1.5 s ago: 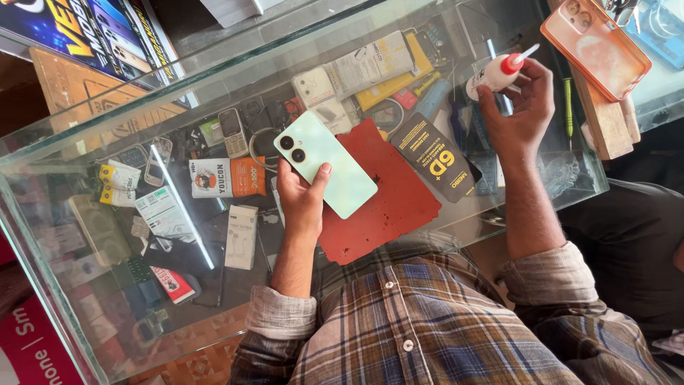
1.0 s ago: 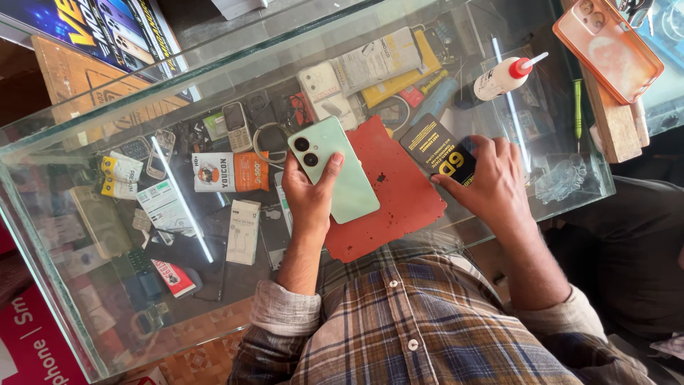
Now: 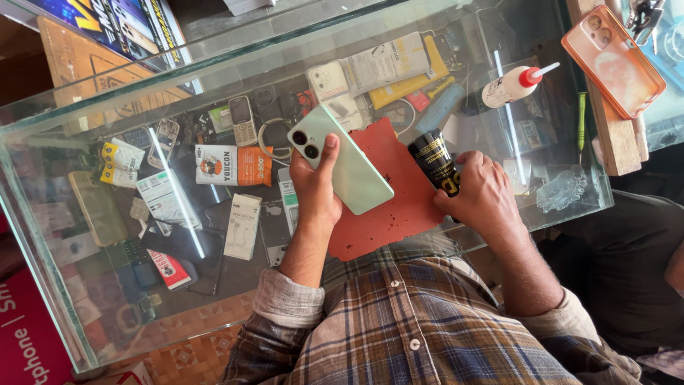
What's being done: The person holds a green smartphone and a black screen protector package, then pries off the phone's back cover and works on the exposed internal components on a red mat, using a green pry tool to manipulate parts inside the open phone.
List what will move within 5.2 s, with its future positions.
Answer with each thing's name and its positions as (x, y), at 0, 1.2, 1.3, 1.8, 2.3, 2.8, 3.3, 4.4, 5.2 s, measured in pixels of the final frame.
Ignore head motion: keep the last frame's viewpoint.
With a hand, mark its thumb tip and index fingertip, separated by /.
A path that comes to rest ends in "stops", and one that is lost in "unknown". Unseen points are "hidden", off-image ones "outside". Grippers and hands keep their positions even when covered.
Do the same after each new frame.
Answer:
green smartphone: (341, 159) (358, 168) (358, 168) (358, 168) (356, 169) (357, 168) (350, 162) (344, 156) (347, 165)
black 6D screen protector card: (439, 168) (431, 117) (437, 118) (436, 120) (437, 125) (434, 119) (432, 134) (444, 137) (450, 136)
left hand: (332, 139)/(320, 125) (362, 148)/(345, 136) (361, 148)/(345, 136) (363, 148)/(346, 136) (363, 150)/(345, 137) (361, 148)/(345, 136) (348, 139)/(337, 129) (333, 133)/(320, 119) (336, 163)/(309, 149)
right hand: (440, 195)/(464, 162) (396, 162)/(402, 149) (397, 161)/(403, 150) (394, 161)/(401, 152) (386, 167)/(393, 157) (395, 165)/(396, 149) (393, 181)/(397, 156) (401, 186)/(405, 162) (412, 162)/(411, 147)

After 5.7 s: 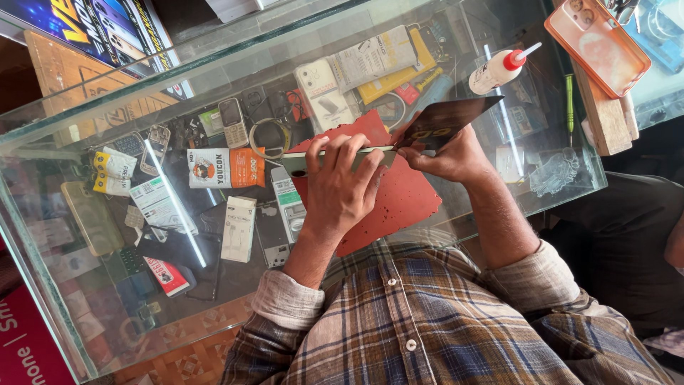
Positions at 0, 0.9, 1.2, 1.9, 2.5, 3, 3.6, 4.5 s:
black 6D screen protector card: (444, 123) (504, 128) (453, 159) (453, 123) (432, 146) (425, 144) (427, 145) (444, 150)
left hand: (382, 167)/(377, 152) (385, 161)/(374, 145) (383, 161)/(372, 145) (383, 158)/(374, 143) (379, 157)/(376, 143) (372, 157)/(374, 145) (377, 159)/(377, 150) (369, 155)/(379, 147)
right hand: (405, 153)/(404, 138) (451, 150)/(452, 145) (428, 159)/(429, 151) (407, 146)/(407, 143) (405, 152)/(405, 141) (403, 155)/(403, 142) (405, 157)/(409, 146) (404, 160)/(406, 149)

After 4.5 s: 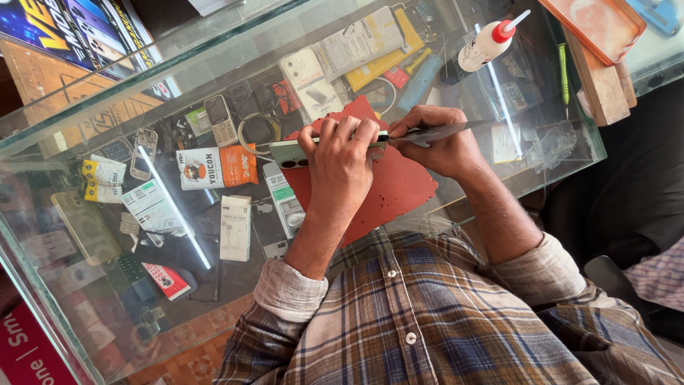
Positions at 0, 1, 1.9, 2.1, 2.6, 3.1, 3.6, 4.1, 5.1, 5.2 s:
green smartphone: (328, 149) (328, 150) (362, 140) (369, 143) (365, 146) (359, 147) (357, 150) (353, 149) (338, 148) (336, 147)
black 6D screen protector card: (438, 133) (433, 126) (485, 121) (506, 89) (485, 113) (477, 115) (461, 111) (445, 135) (424, 121) (415, 121)
left hand: (361, 144)/(371, 135) (364, 151)/(370, 150) (374, 147)/(365, 139) (375, 138)/(361, 129) (403, 156)/(363, 132) (390, 143)/(365, 131) (370, 143)/(363, 133) (364, 141)/(353, 133) (348, 145)/(334, 137) (346, 146)/(332, 137)
right hand: (398, 146)/(398, 134) (394, 157)/(393, 146) (413, 141)/(415, 132) (421, 124)/(426, 114) (405, 134)/(410, 122) (395, 137)/(396, 122) (393, 140)/(400, 121) (387, 153)/(392, 138) (375, 163)/(378, 149) (375, 164)/(377, 152)

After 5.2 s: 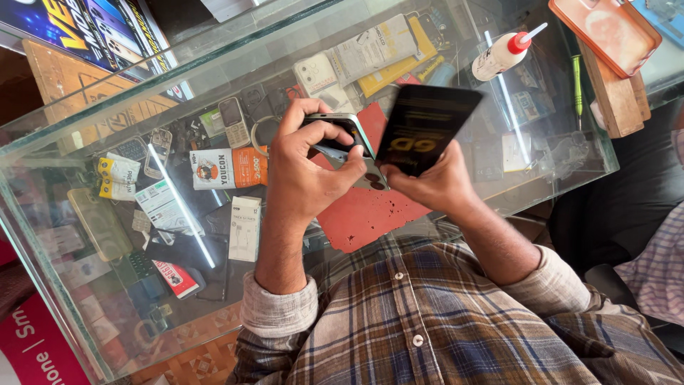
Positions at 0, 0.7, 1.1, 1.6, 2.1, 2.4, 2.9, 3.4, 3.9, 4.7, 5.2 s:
green smartphone: (348, 152) (343, 150) (341, 150) (339, 150) (336, 150) (340, 150) (336, 152) (319, 140) (320, 135) (315, 132) (314, 129)
black 6D screen protector card: (426, 128) (429, 153) (429, 145) (428, 142) (423, 138) (420, 140) (413, 141) (405, 138) (403, 143) (401, 148) (400, 183)
left hand: (359, 151)/(345, 142) (358, 159)/(343, 144) (354, 163)/(341, 144) (344, 165)/(336, 140) (343, 171)/(337, 144) (348, 170)/(343, 143) (350, 163)/(311, 133) (354, 137)/(289, 128) (350, 134)/(291, 116) (336, 128)/(280, 107) (332, 126)/(281, 104)
right hand: (386, 169)/(387, 157) (382, 169)/(387, 159) (384, 173)/(388, 159) (389, 177)/(391, 164) (386, 176)/(388, 162) (389, 176)/(388, 162) (384, 179)/(382, 160) (377, 165)/(374, 144) (374, 167)/(376, 155) (374, 176)/(373, 161) (369, 174)/(370, 163)

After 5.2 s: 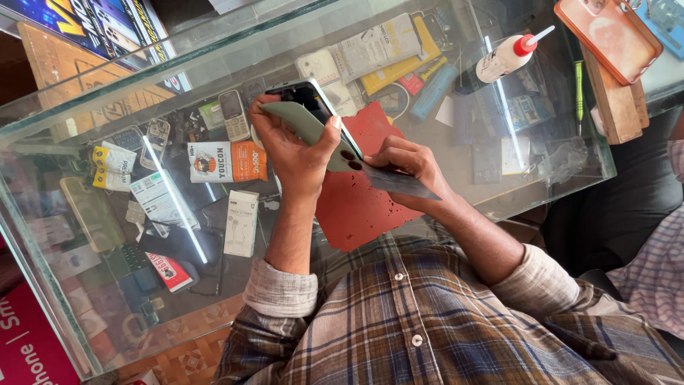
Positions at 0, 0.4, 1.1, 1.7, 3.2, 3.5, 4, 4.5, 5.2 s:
green smartphone: (315, 124) (320, 119) (312, 125) (297, 132) (339, 156) (345, 157) (368, 160) (369, 159) (375, 160)
black 6D screen protector card: (400, 182) (398, 196) (394, 170) (382, 179) (472, 100) (482, 116) (461, 132) (448, 130) (455, 106)
left hand: (334, 122)/(283, 98) (333, 135)/(290, 88) (323, 123)/(278, 96) (286, 123)/(253, 110) (308, 159)/(289, 136) (348, 194)/(317, 142) (382, 189)/(342, 160) (393, 179)/(352, 167) (400, 183)/(359, 169)
right hand: (369, 172)/(371, 161) (377, 183)/(368, 163) (365, 179)/(368, 170) (354, 169)/(368, 174) (409, 128)/(409, 120) (421, 148)/(421, 147) (410, 169)/(414, 157) (404, 165)/(405, 162) (407, 138)/(407, 143)

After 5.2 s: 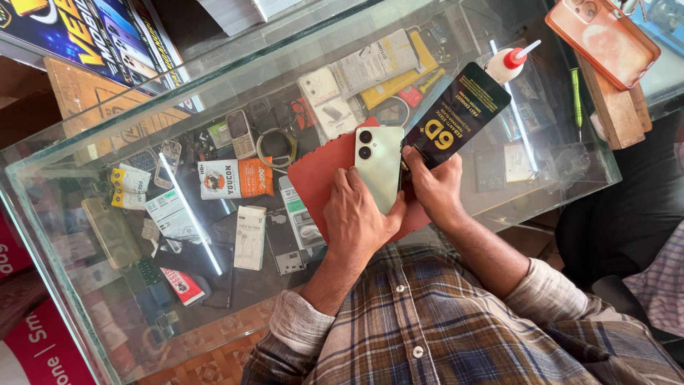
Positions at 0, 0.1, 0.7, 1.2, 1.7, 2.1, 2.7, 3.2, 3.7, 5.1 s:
green smartphone: (377, 172) (377, 172) (378, 174) (378, 175) (379, 175) (369, 185) (375, 188) (373, 190) (367, 188) (365, 195)
black 6D screen protector card: (454, 117) (455, 114) (444, 87) (419, 82) (429, 81) (424, 96) (426, 104) (433, 110) (444, 121) (447, 127)
left hand: (403, 194)/(362, 182) (403, 194)/(362, 180) (401, 199)/(362, 179) (402, 198)/(362, 177) (409, 164)/(356, 134) (406, 178)/(370, 130) (412, 182)/(376, 133) (412, 185)/(377, 131) (410, 179)/(378, 132) (409, 186)/(385, 147)
right hand: (408, 149)/(409, 154) (409, 147)/(411, 152) (409, 131)/(409, 135) (405, 132)/(412, 135) (411, 129)/(411, 127) (412, 156)/(415, 148) (413, 155)/(419, 153) (420, 154)/(420, 153) (419, 167)/(419, 158) (413, 166)/(417, 168)

